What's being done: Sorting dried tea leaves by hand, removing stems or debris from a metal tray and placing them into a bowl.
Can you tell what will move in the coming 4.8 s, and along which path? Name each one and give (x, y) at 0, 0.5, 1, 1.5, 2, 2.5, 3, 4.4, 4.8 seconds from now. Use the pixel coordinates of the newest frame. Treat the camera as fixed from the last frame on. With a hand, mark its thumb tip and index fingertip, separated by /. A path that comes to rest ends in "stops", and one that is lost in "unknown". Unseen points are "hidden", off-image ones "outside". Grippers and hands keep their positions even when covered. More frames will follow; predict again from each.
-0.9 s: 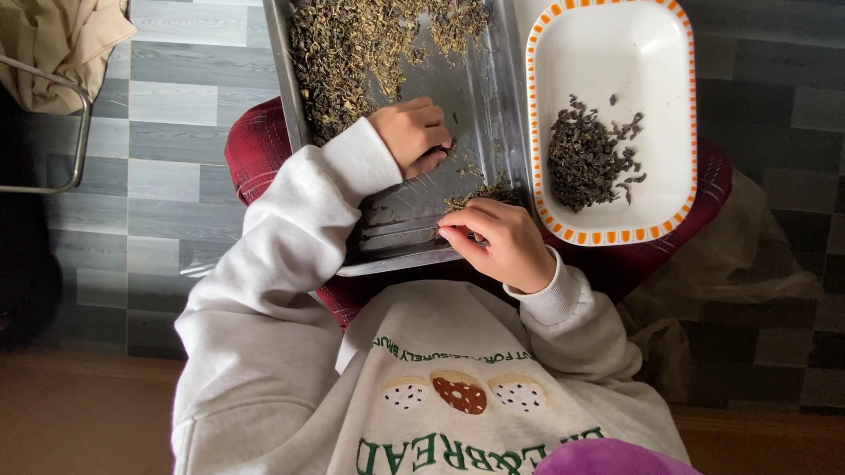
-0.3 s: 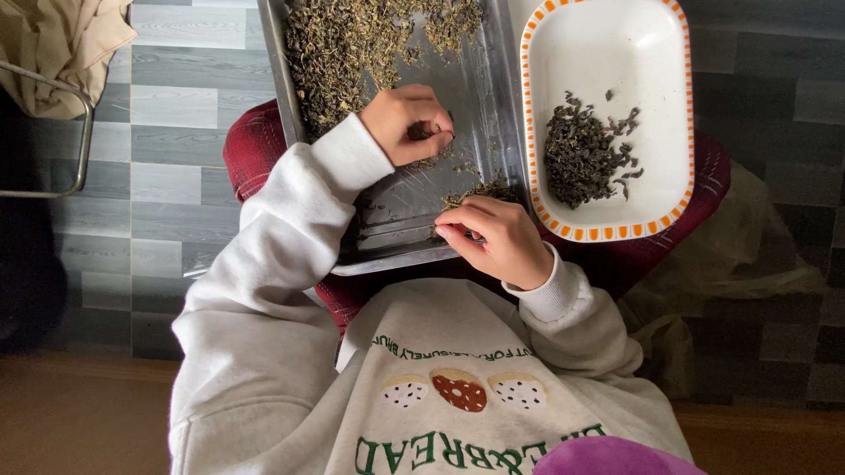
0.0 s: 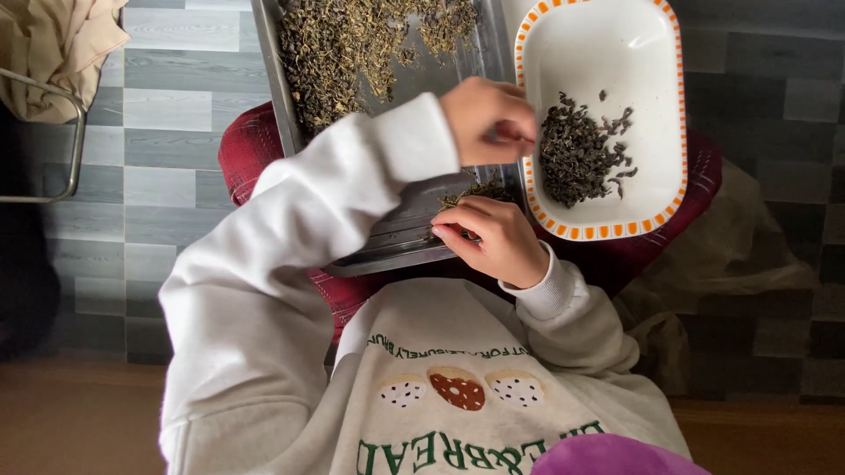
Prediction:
dark dried tea leaf: hidden hidden (423, 140) (420, 137) (554, 136) hidden hidden hidden hidden
left hand: (533, 145)/(519, 152) (554, 142)/(546, 141) (415, 142)/(417, 140) (419, 134)/(415, 135) (552, 140)/(544, 142) (473, 113)/(484, 114) (429, 139)/(428, 125) (418, 131)/(418, 130) (411, 127)/(413, 133)

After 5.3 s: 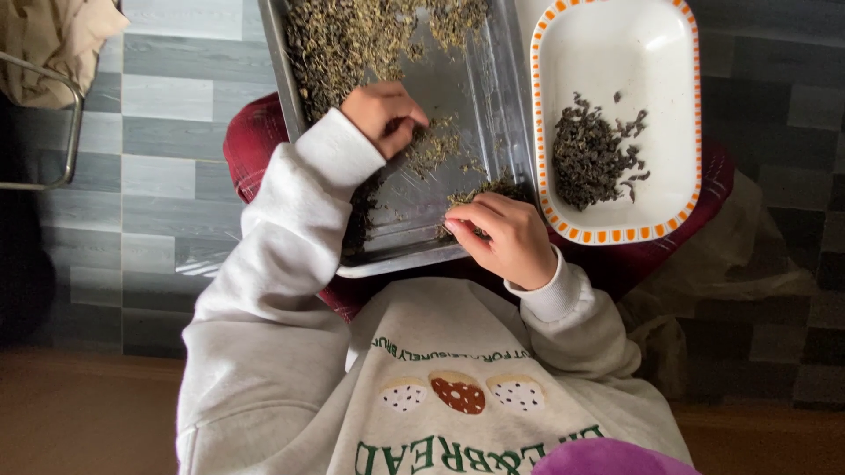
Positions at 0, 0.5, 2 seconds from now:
left hand: (409, 119)/(425, 128) (416, 147)/(417, 142) (435, 126)/(431, 131)

